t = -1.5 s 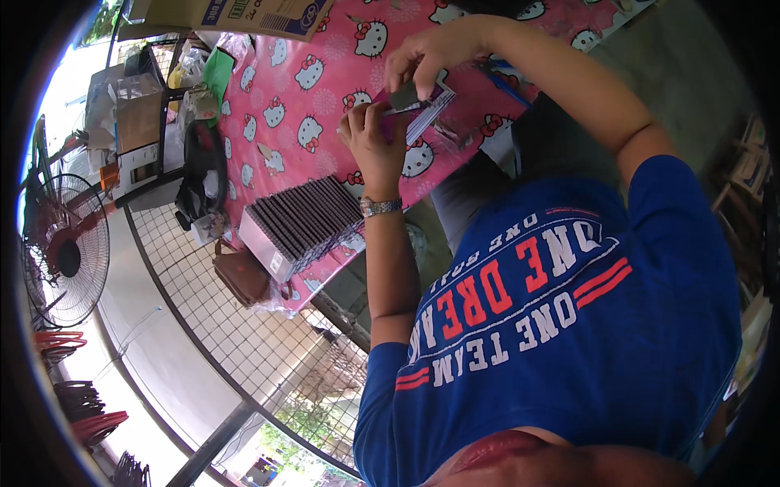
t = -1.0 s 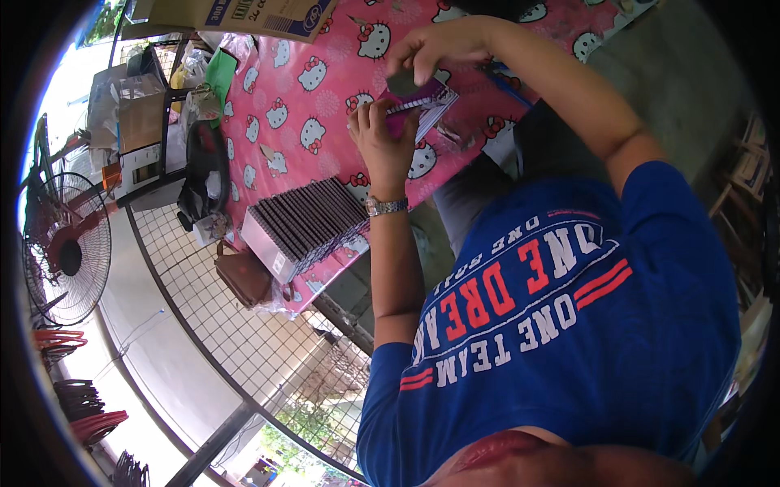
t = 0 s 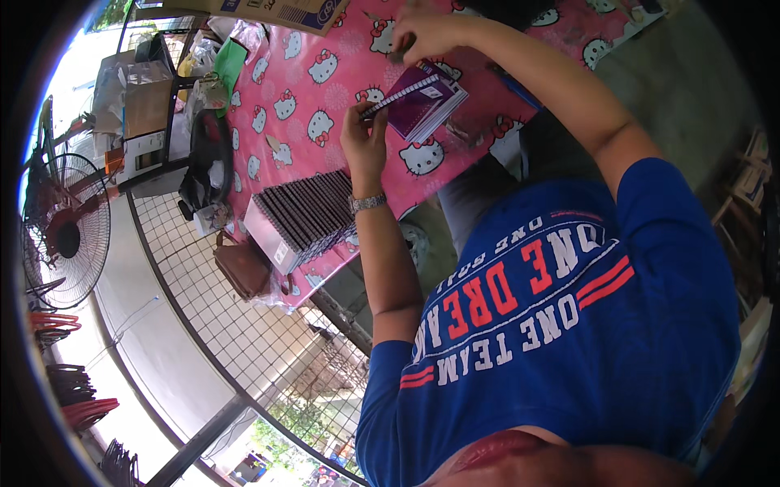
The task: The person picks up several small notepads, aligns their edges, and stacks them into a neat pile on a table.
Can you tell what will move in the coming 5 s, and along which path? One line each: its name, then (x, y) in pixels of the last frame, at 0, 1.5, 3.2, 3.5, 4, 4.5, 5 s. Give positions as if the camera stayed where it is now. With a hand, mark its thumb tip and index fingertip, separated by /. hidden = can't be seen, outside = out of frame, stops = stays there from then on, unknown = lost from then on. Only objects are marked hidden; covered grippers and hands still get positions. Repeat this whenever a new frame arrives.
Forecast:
purple spiral notepad: (401, 96) (239, 243) (269, 234) stops
dark green rubber pad: (401, 49) (456, 35) (456, 35) (456, 35) (456, 35) (456, 35) (429, 63)
left hand: (384, 110)/(373, 103) (251, 271)/(241, 269) (415, 126)/(412, 104) (408, 93)/(401, 82) (416, 98)/(410, 87) (427, 98)/(416, 84) (422, 106)/(402, 92)
right hand: (419, 72)/(402, 64) (512, 84)/(508, 63) (459, 58)/(445, 39) (434, 78)/(418, 64) (448, 82)/(423, 78) (432, 81)/(412, 65) (440, 70)/(420, 63)

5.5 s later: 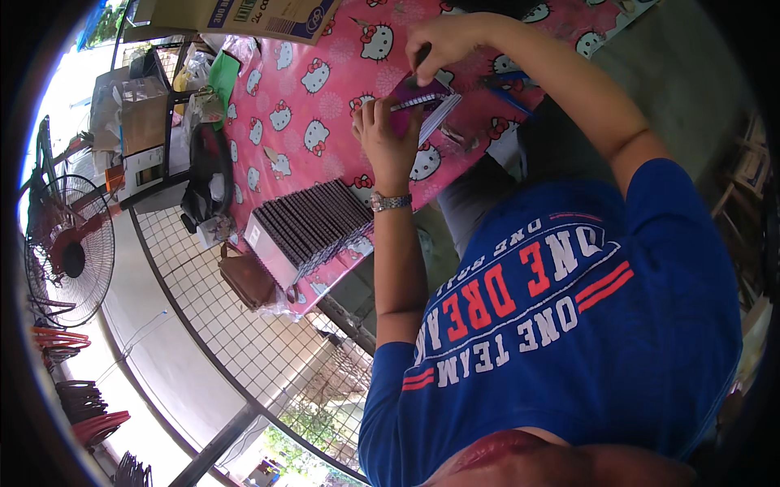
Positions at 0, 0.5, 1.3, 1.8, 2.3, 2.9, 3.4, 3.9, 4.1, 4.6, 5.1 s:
purple spiral notepad: (412, 105) (404, 108) (401, 93) (401, 97) (402, 94) (372, 105) (263, 256) (264, 245) (268, 254) stops
dark green rubber pad: (419, 61) (389, 83) (433, 36) (429, 41) stops
blue-handled pliers: (503, 85) (503, 85) (503, 85) (471, 114) (398, 146) (430, 144) (501, 87) stops
left hand: (417, 110)/(395, 101) (406, 109)/(383, 102) (386, 108)/(375, 106) (370, 115)/(365, 113) (381, 121)/(371, 114) (354, 146)/(345, 136) (251, 235)/(235, 224) (256, 236)/(237, 232) (395, 130)/(378, 112) (401, 118)/(398, 103) (409, 111)/(397, 104)
right hand: (412, 74)/(399, 78) (410, 84)/(408, 81) (430, 52)/(420, 29) (477, 120)/(463, 88) (419, 144)/(395, 117) (435, 137)/(419, 115) outside outside outside (440, 76)/(422, 70) (444, 85)/(431, 87)

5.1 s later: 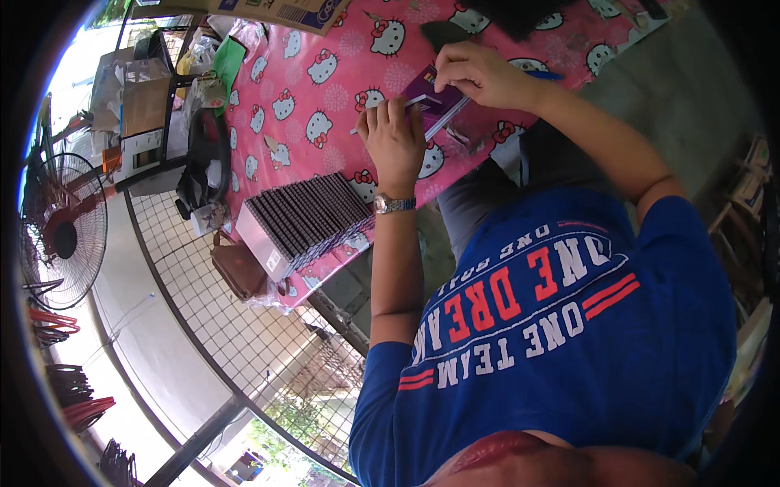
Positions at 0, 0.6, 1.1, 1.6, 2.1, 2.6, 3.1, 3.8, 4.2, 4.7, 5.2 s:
purple spiral notepad: (417, 103) (418, 105) (416, 108) (420, 112) (409, 109) (409, 106) (414, 104) (415, 92) (405, 96) (257, 245) (260, 244)
dark green rubber pad: (444, 34) (444, 34) (444, 34) (429, 75) (415, 85) (403, 87) (453, 34) stops
blue-handled pliers: (539, 75) (539, 75) (539, 75) (539, 75) (539, 75) (539, 75) (539, 75) (411, 134) (419, 147) (518, 90) (518, 90)
left hand: (416, 107)/(404, 99) (421, 110)/(408, 99) (429, 109)/(416, 95) (423, 117)/(402, 107) (401, 117)/(382, 110) (395, 116)/(378, 107) (385, 117)/(376, 110) (384, 122)/(374, 110) (378, 130)/(371, 123) (259, 281)/(251, 278) (283, 232)/(267, 233)
right hand: (453, 83)/(440, 83) (453, 94)/(422, 86) (437, 80)/(417, 68) (442, 96)/(427, 95) (435, 86)/(413, 90) (414, 90)/(393, 97) (492, 75)/(481, 42) (427, 143)/(404, 112) (425, 149)/(412, 133) (507, 4)/outside outside

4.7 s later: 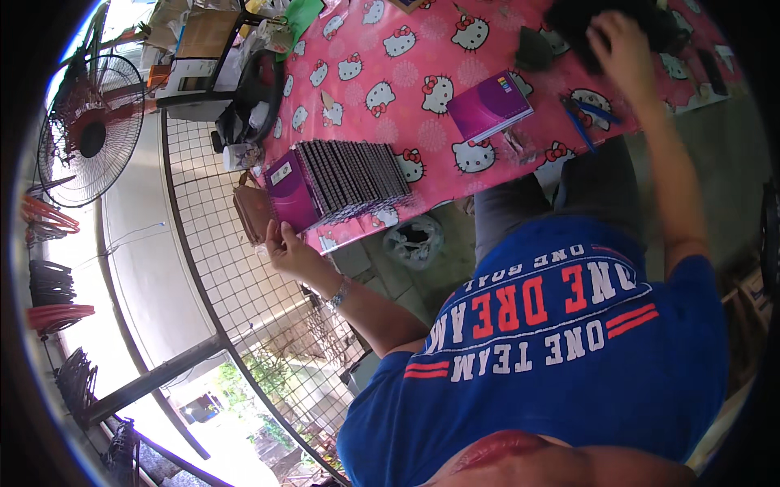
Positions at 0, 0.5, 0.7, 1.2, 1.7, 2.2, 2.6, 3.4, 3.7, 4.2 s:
purple spiral notepad: (487, 105) (487, 105) (487, 105) (503, 96) (498, 99) (498, 97) (488, 106) (490, 109) (490, 106) (484, 99)
dark green rubber pad: (534, 50) (534, 50) (534, 50) (534, 50) (534, 50) (534, 50) (495, 64) (515, 96) (505, 81) (483, 78)
left hand: (282, 227)/(274, 222) (328, 182)/(311, 179) (501, 126)/(500, 106) (479, 97)/(480, 82) (488, 97)/(482, 85) (495, 106)/(490, 88) (486, 109)/(469, 95) (494, 118)/(481, 100) (475, 111)/(464, 96) (468, 104)/(456, 91)
right hand: (589, 38)/(595, 25) (602, 8)/outside outside (516, 88)/(503, 78) (515, 92)/(498, 82) (510, 101)/(499, 78) (514, 78)/(500, 64) (522, 110)/(505, 98) (511, 103)/(498, 88) (492, 91)/(472, 85)

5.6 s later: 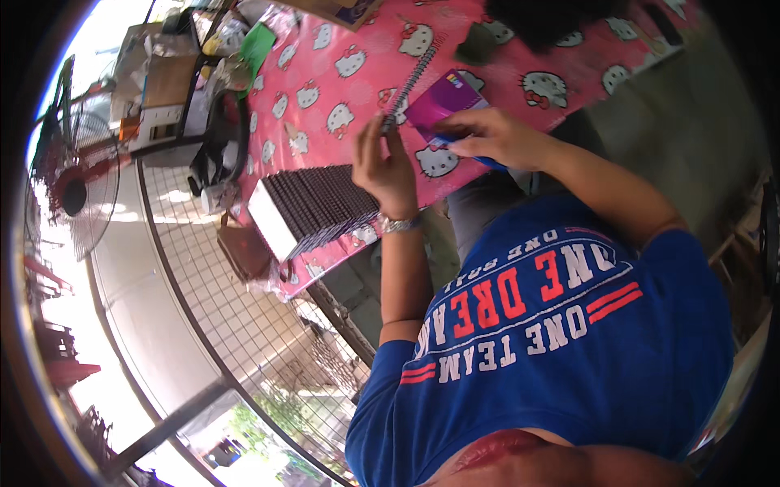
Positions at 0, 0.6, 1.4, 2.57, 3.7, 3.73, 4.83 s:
purple spiral notepad: (411, 88) (268, 217) stops
dark green rubber pad: (477, 44) (477, 44) (477, 44) (477, 44) (457, 86) (463, 81) (421, 89)
blue-handled pliers: (467, 145) (540, 97) (540, 97) (540, 97) (540, 97) (540, 97) hidden
left hand: (384, 128)/(374, 115) (252, 193)/(238, 175) (462, 125)/(461, 108) (457, 96)/(446, 80) (443, 112)/(428, 99) (439, 113)/(425, 101) (430, 109)/(414, 95)
right hand: (463, 143)/(449, 125) outside outside (461, 86)/(448, 67) (470, 98)/(444, 93) (468, 99)/(442, 94) (436, 97)/(411, 94)

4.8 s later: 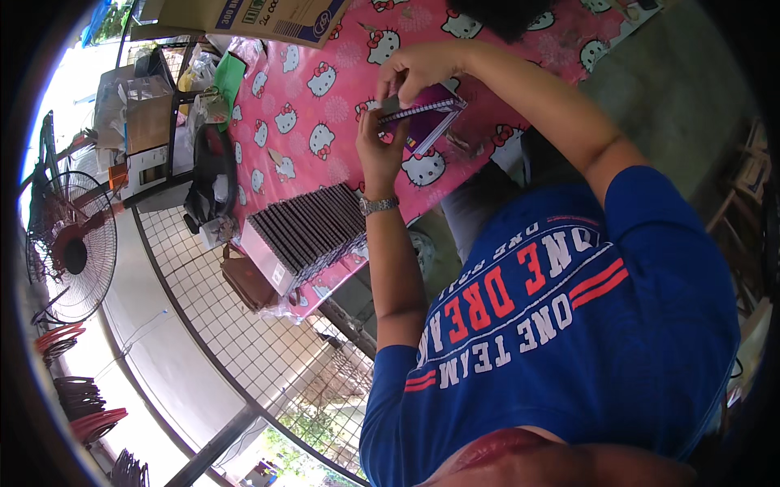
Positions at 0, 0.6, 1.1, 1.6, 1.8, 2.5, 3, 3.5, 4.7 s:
purple spiral notepad: (416, 111) (423, 108) (422, 104) (246, 258) (265, 256) stops
small stack of purple notepads: (429, 124) (429, 124) (429, 124) (429, 124) (429, 124) (438, 121) (407, 157) (414, 152) (416, 152)
dark green rubber pad: (391, 105) (445, 38) stops
blue-handled pliers: hidden (514, 115) (418, 153) (496, 81) (488, 77) (501, 79) (516, 81) stops
left hand: (406, 120)/(388, 108) (389, 130)/(385, 124) (394, 142)/(385, 133) (249, 292)/(243, 290) (266, 289)/(260, 287) (429, 155)/(434, 144) (382, 153)/(381, 129) (435, 163)/(424, 140) (422, 147)/(407, 150)
right hand: (409, 109)/(383, 110) (507, 126)/(497, 98) (419, 157)/(409, 142) (494, 89)/(488, 70) (487, 78)/(485, 60) (451, 126)/(427, 95) (432, 107)/(433, 80) (475, 15)/(475, 9) (447, 94)/(428, 84)

